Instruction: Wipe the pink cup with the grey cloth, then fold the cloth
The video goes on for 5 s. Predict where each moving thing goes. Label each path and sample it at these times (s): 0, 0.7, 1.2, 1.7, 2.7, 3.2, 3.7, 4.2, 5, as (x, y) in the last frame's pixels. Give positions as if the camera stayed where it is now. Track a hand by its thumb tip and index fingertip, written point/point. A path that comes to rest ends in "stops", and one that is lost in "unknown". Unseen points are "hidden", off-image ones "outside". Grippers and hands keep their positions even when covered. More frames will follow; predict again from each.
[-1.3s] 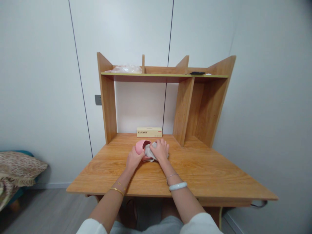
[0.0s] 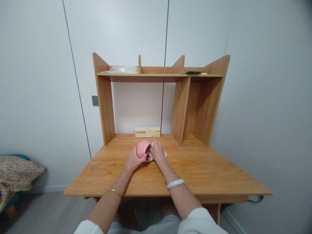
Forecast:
pink cup: (143, 150) (143, 146) (143, 150) (144, 144) (143, 148) (142, 146) (143, 149) (145, 143) (143, 149)

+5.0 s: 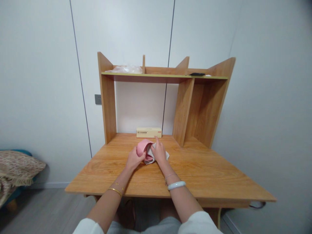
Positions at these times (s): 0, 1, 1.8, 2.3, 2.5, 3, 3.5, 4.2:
pink cup: (144, 149) (142, 149) (146, 144) (144, 147) (145, 147) (148, 143) (145, 147) (148, 145)

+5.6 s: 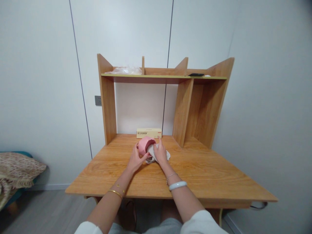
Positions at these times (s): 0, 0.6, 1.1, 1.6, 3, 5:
pink cup: (146, 146) hidden hidden (148, 139) (173, 144) (173, 144)
grey cloth: (154, 154) (153, 155) (153, 158) (152, 162) (145, 157) (146, 156)

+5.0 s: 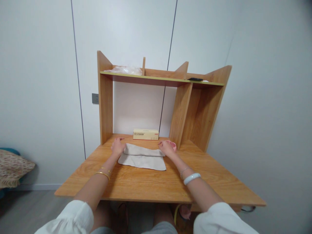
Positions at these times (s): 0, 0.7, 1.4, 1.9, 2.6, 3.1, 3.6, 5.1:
grey cloth: (142, 157) (144, 158) (144, 173) (148, 169) (147, 169) (144, 170) stops
left hand: (124, 144)/(124, 141) (119, 164)/(124, 165) (119, 170)/(127, 164) (125, 152)/(128, 149) (130, 154)/(132, 155) (125, 158)/(125, 160) (125, 153)/(126, 154) (125, 153)/(126, 152)
right hand: (161, 148)/(158, 147) (165, 169)/(163, 169) (165, 169)/(163, 164) (162, 151)/(161, 151) (159, 156)/(156, 156) (163, 157)/(160, 156) (164, 153)/(161, 154) (158, 156)/(158, 154)

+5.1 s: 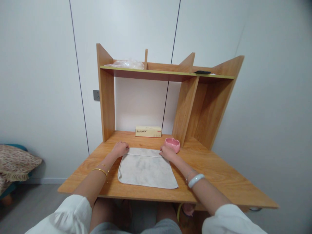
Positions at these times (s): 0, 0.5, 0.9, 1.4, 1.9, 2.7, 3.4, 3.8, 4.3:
grey cloth: (147, 168) (146, 167) (147, 166) (147, 170) (147, 170) (147, 174) (152, 175) (151, 169) (130, 174)
left hand: (127, 150)/(128, 149) (126, 147)/(128, 148) (125, 149)/(126, 148) (121, 159)/(124, 160) (123, 158)/(126, 156) (115, 174)/(120, 176) (143, 176)/(150, 176) (140, 168)/(146, 161) (118, 151)/(120, 149)
right hand: (161, 154)/(161, 152) (164, 149)/(162, 150) (164, 149)/(162, 150) (168, 161)/(166, 161) (168, 159)/(163, 157) (175, 175)/(171, 175) (172, 171)/(172, 168) (164, 156)/(166, 153) (120, 158)/(124, 154)

